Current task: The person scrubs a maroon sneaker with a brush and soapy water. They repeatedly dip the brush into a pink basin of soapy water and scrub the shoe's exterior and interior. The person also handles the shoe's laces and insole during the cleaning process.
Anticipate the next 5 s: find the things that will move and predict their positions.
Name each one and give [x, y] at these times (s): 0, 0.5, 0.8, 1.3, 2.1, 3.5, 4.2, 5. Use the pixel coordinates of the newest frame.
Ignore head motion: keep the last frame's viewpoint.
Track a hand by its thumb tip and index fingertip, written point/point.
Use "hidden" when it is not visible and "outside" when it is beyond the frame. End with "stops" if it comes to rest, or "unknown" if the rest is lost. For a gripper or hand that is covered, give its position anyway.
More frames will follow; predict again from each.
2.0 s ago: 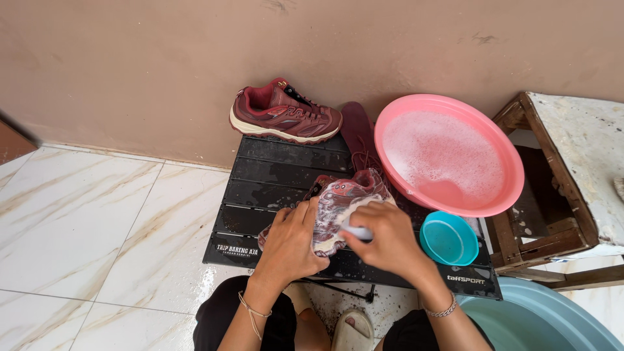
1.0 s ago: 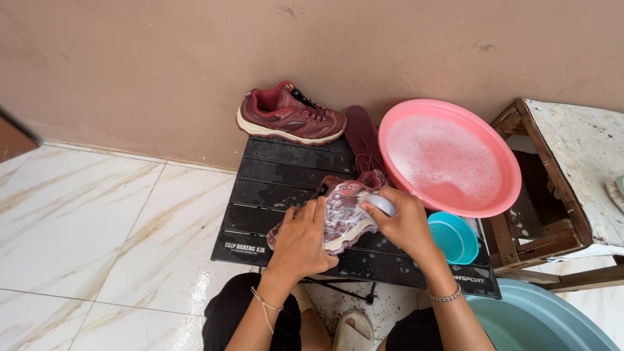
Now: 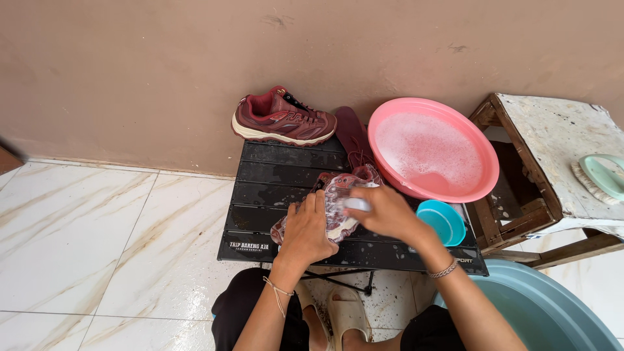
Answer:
small white scrub brush: [355, 204] [387, 194] [372, 211] [380, 192] [390, 186] [353, 223] [362, 190] [396, 188]
left hand: [330, 248]/[321, 193] [330, 244]/[321, 191] [330, 244]/[320, 190] [329, 242]/[319, 190] [319, 246]/[318, 191] [320, 245]/[315, 191] [321, 247]/[317, 194] [307, 240]/[314, 188]
right hand: [347, 211]/[355, 207] [383, 203]/[385, 197] [370, 218]/[367, 214] [372, 204]/[369, 199] [382, 195]/[386, 193] [355, 226]/[352, 220] [351, 198]/[356, 198] [389, 193]/[395, 190]

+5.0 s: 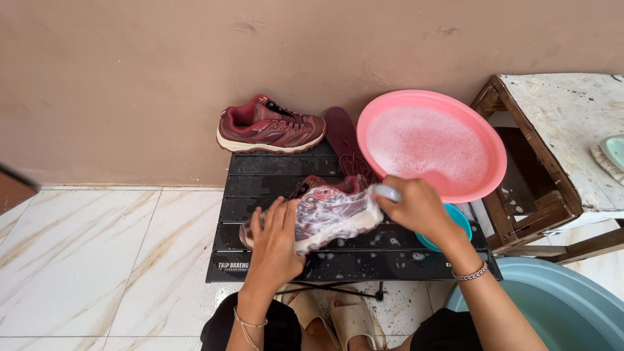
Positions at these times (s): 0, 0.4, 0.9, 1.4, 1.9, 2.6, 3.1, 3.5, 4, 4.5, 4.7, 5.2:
maroon sneaker without laces: [312, 214] [310, 221] [305, 229] [302, 227] [300, 228] [293, 228] [290, 225] [287, 225] [287, 225] [291, 228] [287, 227] [288, 234]
small white scrub brush: [384, 192] [417, 177] [359, 218] [368, 205] [368, 209] [372, 203] [361, 220] [364, 213] [363, 221] [367, 207] [363, 226] [374, 204]
left hand: [293, 255]/[295, 200] [335, 248]/[313, 189] [334, 246]/[331, 232] [329, 245]/[328, 232] [328, 242]/[328, 230] [336, 234]/[331, 228] [325, 235]/[320, 230] [320, 233]/[313, 230] [320, 238]/[315, 233] [323, 246]/[319, 240] [323, 247]/[321, 241] [340, 252]/[330, 234]
right hand: [377, 199]/[384, 194] [410, 180]/[417, 176] [354, 222]/[361, 217] [359, 214]/[366, 213] [361, 211]/[365, 213] [365, 199]/[371, 207] [352, 216]/[362, 224] [353, 216]/[366, 220] [349, 228]/[362, 233] [357, 212]/[368, 220] [356, 222]/[367, 229] [365, 200]/[380, 210]

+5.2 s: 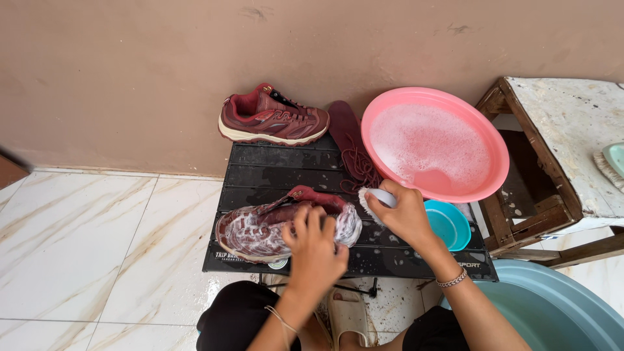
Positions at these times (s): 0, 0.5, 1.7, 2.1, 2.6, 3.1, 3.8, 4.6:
maroon sneaker without laces: [289, 225] [291, 214] [298, 214] [302, 220] [300, 217] [302, 215] [301, 216] [304, 221]
small white scrub brush: [377, 199] [370, 211] [370, 219] [374, 223] [364, 236] [368, 217] [361, 218] [371, 222]
left hand: [341, 245]/[331, 227] [338, 236]/[331, 223] [332, 241]/[326, 233] [336, 250]/[329, 244] [337, 249]/[334, 246] [346, 239]/[343, 234] [344, 243]/[349, 234] [305, 246]/[306, 216]
right hand: [368, 194]/[383, 205] [362, 212]/[371, 217] [360, 222]/[378, 229] [359, 225]/[378, 235] [355, 237]/[372, 244] [355, 223]/[371, 230] [351, 224]/[367, 226] [362, 222]/[374, 229]

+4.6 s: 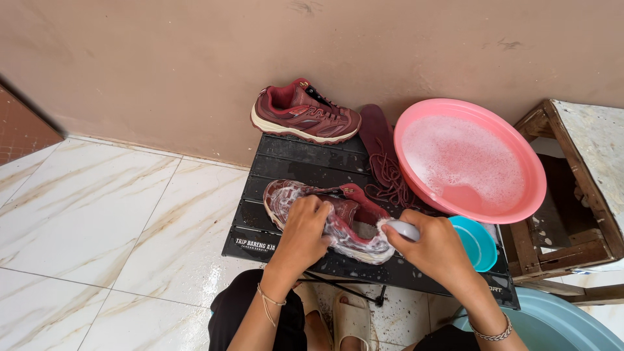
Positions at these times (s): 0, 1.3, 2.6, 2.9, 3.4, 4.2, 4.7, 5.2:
maroon sneaker without laces: [328, 220] [336, 216] [337, 219] [339, 218] [360, 213] [364, 214] [364, 215] [349, 216]
small white scrub brush: [399, 230] [355, 234] [374, 228] [377, 224] [370, 235] [391, 208] [422, 195] [443, 179]
left hand: [325, 245]/[330, 215] [339, 198]/[355, 206] [335, 227]/[307, 225] [340, 244]/[309, 218] [363, 257]/[345, 217] [369, 258]/[352, 215] [360, 255]/[343, 214] [343, 248]/[324, 218]
right hand: [389, 229]/[401, 237] [344, 244]/[348, 244] [368, 232]/[376, 234] [372, 228]/[380, 229] [363, 239]/[365, 236] [377, 216]/[382, 213] [410, 194]/[416, 196] [435, 178]/[445, 183]

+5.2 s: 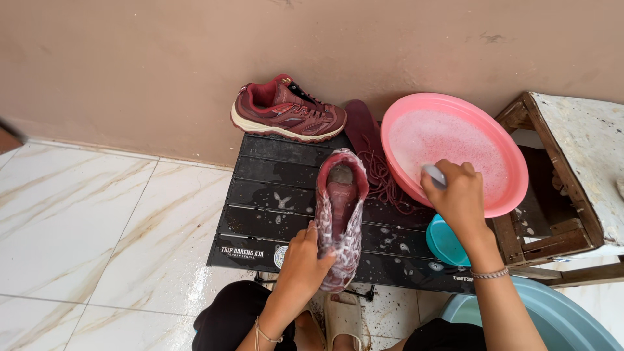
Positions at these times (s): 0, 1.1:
small white scrub brush: [433, 175] [368, 240]
left hand: [335, 252]/[313, 221] [340, 266]/[313, 217]
right hand: [425, 175]/[434, 180] [361, 255]/[373, 251]

